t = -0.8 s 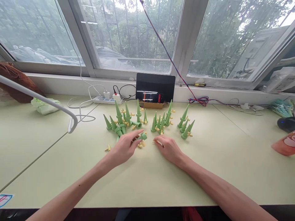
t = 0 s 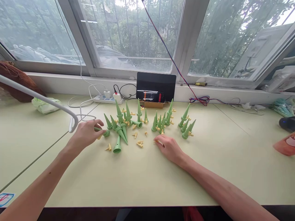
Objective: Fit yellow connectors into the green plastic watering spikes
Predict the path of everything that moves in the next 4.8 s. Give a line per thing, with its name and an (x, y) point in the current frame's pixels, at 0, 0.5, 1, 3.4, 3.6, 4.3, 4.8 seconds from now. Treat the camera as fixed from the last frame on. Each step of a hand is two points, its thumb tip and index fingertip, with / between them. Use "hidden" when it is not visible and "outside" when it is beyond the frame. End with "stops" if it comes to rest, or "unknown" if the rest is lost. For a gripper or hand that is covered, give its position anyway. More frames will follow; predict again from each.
green watering spike with yellow connector: (103, 131) (108, 131) hidden (123, 130) stops
green watering spike: (124, 133) (124, 133) (124, 133) (132, 135) stops
green watering spike: (121, 134) (121, 134) (121, 134) (127, 137) (128, 137) (127, 140) (127, 140)
bunch of green spikes with connectors: (121, 117) (121, 117) (120, 117) (134, 115) (134, 115) (129, 117) (129, 117)
bunch of green spikes with connectors: (186, 125) (186, 125) (186, 125) hidden hidden (170, 121) (170, 121)
left hand: (106, 130)/(103, 129) (111, 125)/(108, 120) (118, 125)/(107, 113) (136, 125)/(136, 112) (134, 124)/(134, 111) (121, 132)/(117, 129) (123, 136)/(121, 134)

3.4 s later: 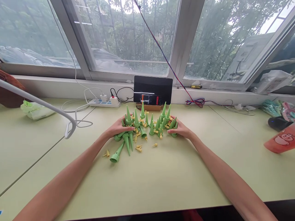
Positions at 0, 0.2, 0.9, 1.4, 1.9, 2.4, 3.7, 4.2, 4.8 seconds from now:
green watering spike: (131, 139) (131, 140) (131, 141) (131, 141) (131, 141) (131, 141) (137, 138) (146, 133) (149, 150)
left hand: (134, 129)/(134, 116) (133, 128)/(132, 115) (119, 137)/(115, 134) (121, 141)/(119, 139) (119, 140)/(117, 143) (115, 144)/(114, 147) (118, 143)/(119, 147) (138, 134)/(141, 129) (152, 155)/(150, 150)

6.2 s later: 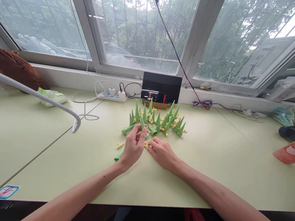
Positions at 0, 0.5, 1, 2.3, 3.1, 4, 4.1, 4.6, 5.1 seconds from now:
green watering spike: (143, 126) (150, 132) (152, 132) (153, 132) (154, 134) (155, 134) (155, 134) (155, 134) (156, 136)
yellow connector: (147, 145) (152, 146) (161, 142) (159, 138) (160, 138) (159, 139) (160, 139) (160, 140) (159, 142)
left hand: (146, 129)/(148, 129) (153, 136)/(152, 136) (156, 137)/(154, 140) (157, 139)/(155, 136) (157, 140)/(154, 136) (157, 141)/(155, 138) (158, 141)/(154, 138) stops
right hand: (149, 148)/(149, 148) (155, 147)/(155, 151) (164, 137)/(163, 139) (161, 140)/(161, 140) (161, 140)/(161, 136) (160, 141)/(158, 138) (160, 141)/(158, 138) (161, 140)/(159, 144) (161, 141)/(162, 148)

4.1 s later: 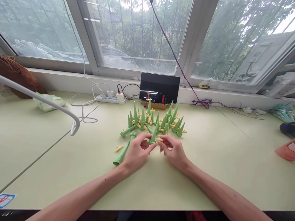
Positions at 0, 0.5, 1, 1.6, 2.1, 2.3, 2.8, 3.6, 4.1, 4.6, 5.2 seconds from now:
green watering spike: (154, 135) (155, 136) (155, 137) (154, 134) (155, 134) (155, 134) (157, 136) (158, 141) (155, 134) (156, 136) (157, 140)
left hand: (157, 142)/(154, 139) (158, 143)/(154, 140) (159, 144)/(155, 140) (157, 141)/(154, 139) (158, 142)/(155, 139) (158, 142)/(155, 138) (158, 144)/(157, 137) (159, 147)/(160, 141) (157, 141)/(154, 139) (159, 144)/(155, 139) (158, 145)/(159, 139)
right hand: (159, 142)/(158, 140) (160, 142)/(159, 145) (161, 142)/(162, 149) (159, 144)/(158, 140) (159, 143)/(158, 142) (159, 143)/(158, 143) (160, 143)/(160, 146) (163, 140)/(164, 148) (160, 142)/(158, 138) (160, 143)/(159, 146) (160, 143)/(159, 149)

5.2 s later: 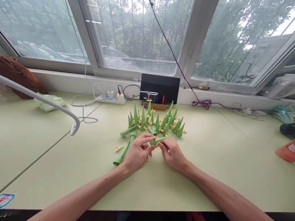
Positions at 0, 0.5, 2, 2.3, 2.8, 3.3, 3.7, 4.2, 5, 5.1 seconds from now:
green watering spike: (157, 141) (155, 135) (158, 141) (158, 143) (154, 134) (154, 134) (156, 135) (157, 139) (155, 134) (155, 134)
left hand: (158, 145)/(159, 140) (157, 141)/(155, 139) (158, 146)/(160, 141) (158, 146)/(161, 143) (156, 141)/(153, 141) (156, 141)/(154, 143) (157, 143)/(155, 143) (157, 143)/(159, 141) (156, 140)/(154, 142) (155, 140)/(153, 142)
right hand: (160, 143)/(159, 149) (159, 143)/(158, 140) (162, 141)/(164, 149) (162, 141)/(164, 149) (159, 143)/(158, 138) (159, 144)/(157, 144) (160, 144)/(159, 148) (160, 144)/(157, 148) (157, 145)/(156, 142) (157, 146)/(156, 143)

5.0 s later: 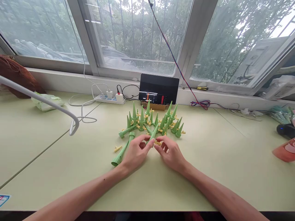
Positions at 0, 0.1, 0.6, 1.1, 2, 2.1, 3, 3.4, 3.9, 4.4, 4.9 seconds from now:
green watering spike: (153, 134) (153, 134) (153, 135) (154, 135) (158, 139) (158, 141) (152, 136) (153, 137) (156, 139) (157, 139) (156, 137)
left hand: (155, 140)/(153, 142) (154, 140)/(152, 142) (153, 138)/(153, 142) (153, 139)/(153, 141) (157, 145)/(160, 141) (157, 145)/(160, 142) (155, 141)/(154, 142) (156, 141)/(154, 145) (157, 143)/(157, 141) (157, 143)/(160, 141) (157, 144)/(158, 136)
right hand: (156, 145)/(155, 143) (155, 146)/(155, 143) (157, 145)/(156, 143) (158, 145)/(156, 144) (162, 141)/(164, 150) (162, 141)/(163, 150) (156, 145)/(154, 144) (157, 146)/(156, 149) (158, 145)/(160, 153) (157, 144)/(160, 152) (158, 140)/(162, 150)

